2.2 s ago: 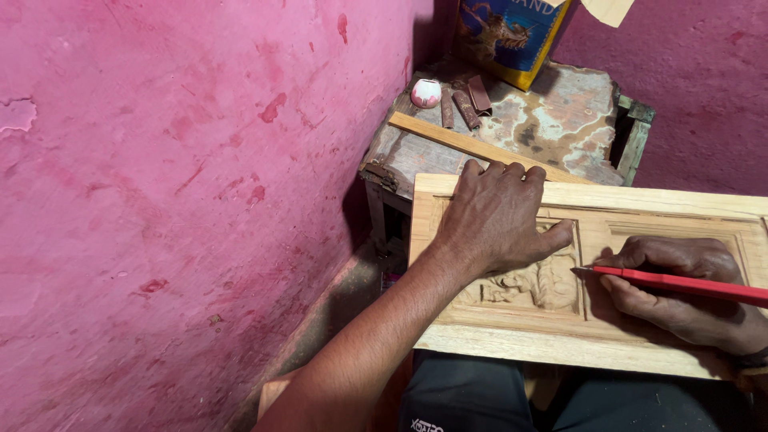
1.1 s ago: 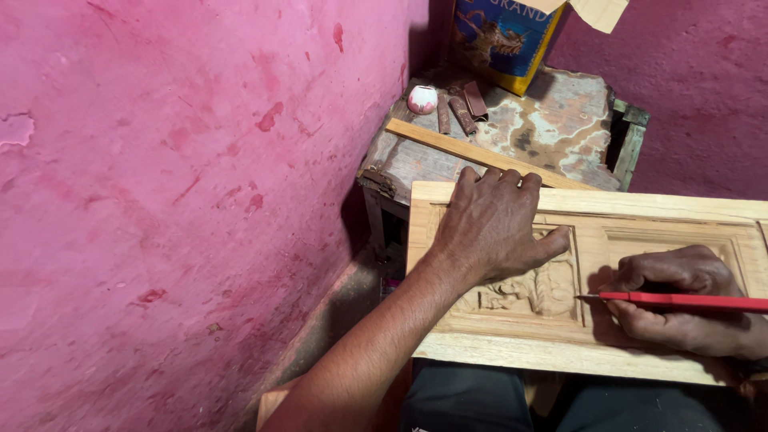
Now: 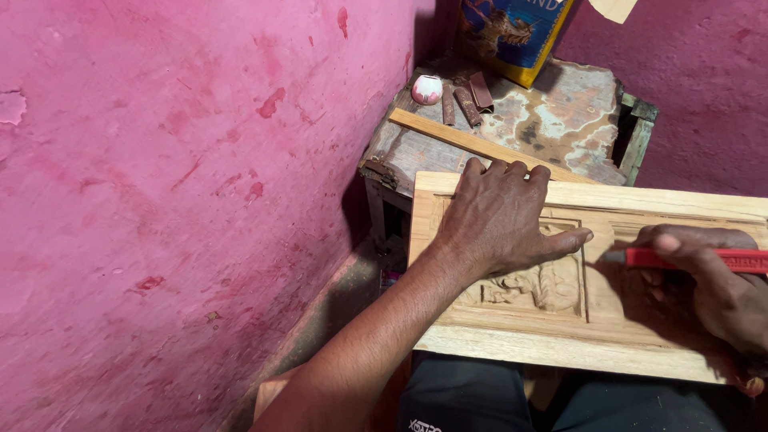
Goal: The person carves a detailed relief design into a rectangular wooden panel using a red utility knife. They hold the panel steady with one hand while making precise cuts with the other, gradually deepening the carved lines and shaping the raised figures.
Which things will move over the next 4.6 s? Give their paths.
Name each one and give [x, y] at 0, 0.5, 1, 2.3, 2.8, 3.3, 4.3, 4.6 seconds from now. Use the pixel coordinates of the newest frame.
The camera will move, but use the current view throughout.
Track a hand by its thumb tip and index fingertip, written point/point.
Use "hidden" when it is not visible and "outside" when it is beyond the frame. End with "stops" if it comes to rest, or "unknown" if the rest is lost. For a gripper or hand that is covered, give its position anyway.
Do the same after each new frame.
red utility knife: [715, 259] [738, 238] [725, 233] hidden hidden hidden hidden hidden
right hand: [659, 246]/[641, 267] [676, 217]/[673, 228] [668, 234]/[645, 236] [691, 259]/[659, 259] [699, 244]/[668, 244] [709, 226]/[675, 226] [698, 245]/[670, 241] [709, 229]/[680, 226]

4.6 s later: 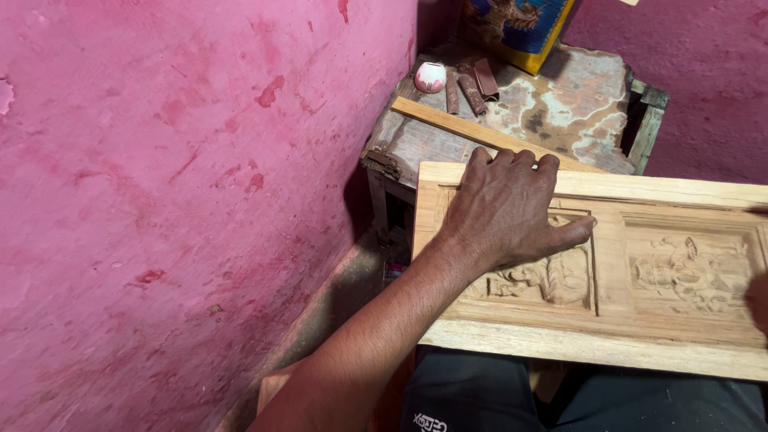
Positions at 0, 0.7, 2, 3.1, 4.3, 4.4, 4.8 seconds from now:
red utility knife: hidden hidden [710, 252] [708, 260] [672, 251] [668, 247] [761, 279]
left hand: [591, 227]/[536, 176] [590, 227]/[534, 178] [576, 214]/[535, 176] [668, 259]/[658, 164] [756, 288]/[743, 183] [723, 268]/[707, 161] [739, 209]/[743, 52]
right hand: [727, 217]/[695, 215] [719, 210]/[689, 207] [635, 254]/[630, 246] [632, 261]/[614, 246] [618, 243]/[609, 238] [619, 236]/[612, 233] [624, 252]/[613, 242]

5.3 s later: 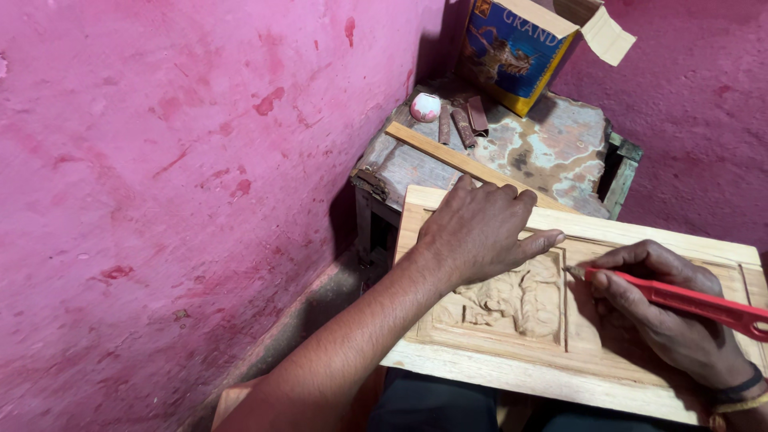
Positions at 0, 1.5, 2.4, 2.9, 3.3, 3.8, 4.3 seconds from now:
red utility knife: [677, 299] [670, 287] [671, 289] [670, 283] stops
left hand: [558, 240]/[514, 212] [547, 256]/[517, 214] [548, 257]/[518, 214] [550, 262]/[520, 213] [552, 266]/[520, 212] [548, 291]/[525, 211] [546, 290]/[524, 211]
right hand: [603, 275]/[599, 266] [598, 282]/[604, 286] [602, 294]/[603, 292] [604, 284]/[604, 289] [604, 286]/[598, 287] stops

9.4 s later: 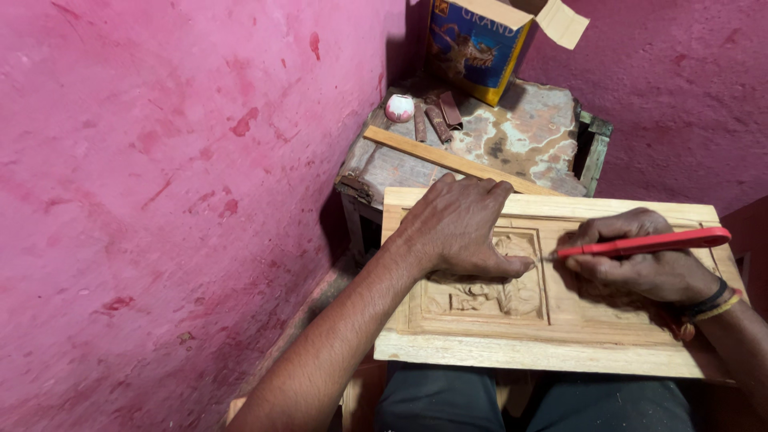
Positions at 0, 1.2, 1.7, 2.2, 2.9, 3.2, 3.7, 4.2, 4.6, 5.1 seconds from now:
red utility knife: [637, 245] [633, 245] [634, 243] [636, 238] [651, 225] [666, 220] [655, 232] [635, 247] [644, 248] [640, 244]
left hand: [522, 270]/[494, 200] [520, 268]/[491, 200] [521, 268]/[492, 198] [521, 267]/[492, 202] [523, 268]/[494, 197] [520, 259]/[490, 202] stops
right hand: [584, 258]/[579, 259] [580, 260]/[572, 261] [576, 256]/[570, 256] [581, 252]/[573, 251] [580, 230]/[581, 235] [615, 206]/[589, 231] [592, 227]/[576, 236] [572, 248]/[565, 243] [574, 256]/[579, 261] [574, 247]/[580, 255]

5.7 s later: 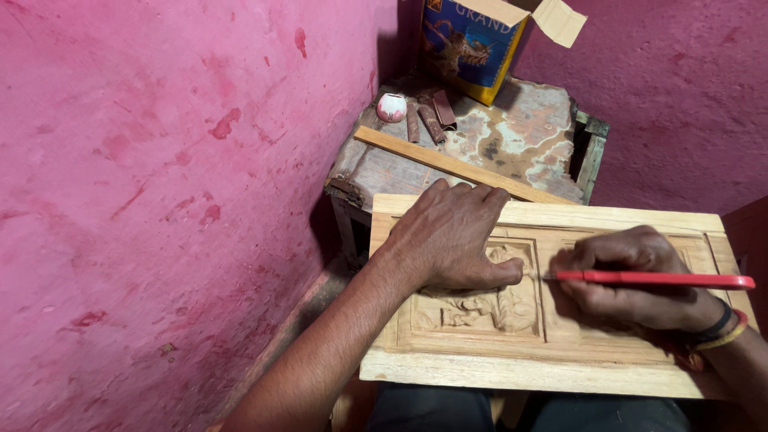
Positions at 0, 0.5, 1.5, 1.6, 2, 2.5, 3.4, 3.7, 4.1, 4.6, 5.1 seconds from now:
red utility knife: [648, 278] [651, 298] [646, 281] [647, 275] [634, 260] [739, 210] [607, 225] [546, 227] [511, 226] [461, 172] [466, 167]
carved rectangular wooden panel: [558, 292] [558, 289] [556, 291] [559, 293] [556, 293] [563, 295] [557, 292] [560, 293] [548, 288] [539, 288] [548, 288]
left hand: [514, 271]/[487, 207] [514, 271]/[489, 204] [515, 272]/[486, 209] [518, 274]/[488, 207] [515, 275]/[489, 204] [523, 256]/[491, 209] [443, 169]/[401, 207] [446, 170]/[404, 209] [408, 166]/[406, 174] [386, 183]/[410, 182] [400, 188]/[419, 192]
right hand: [572, 287]/[587, 299] [578, 319]/[600, 327] [575, 305]/[591, 310] [569, 289]/[577, 293] [561, 261]/[567, 266] [692, 188]/[664, 224] [563, 230]/[551, 222] [499, 228]/[486, 226] [466, 242]/[459, 224] [441, 204]/[444, 185] [450, 199]/[446, 191]

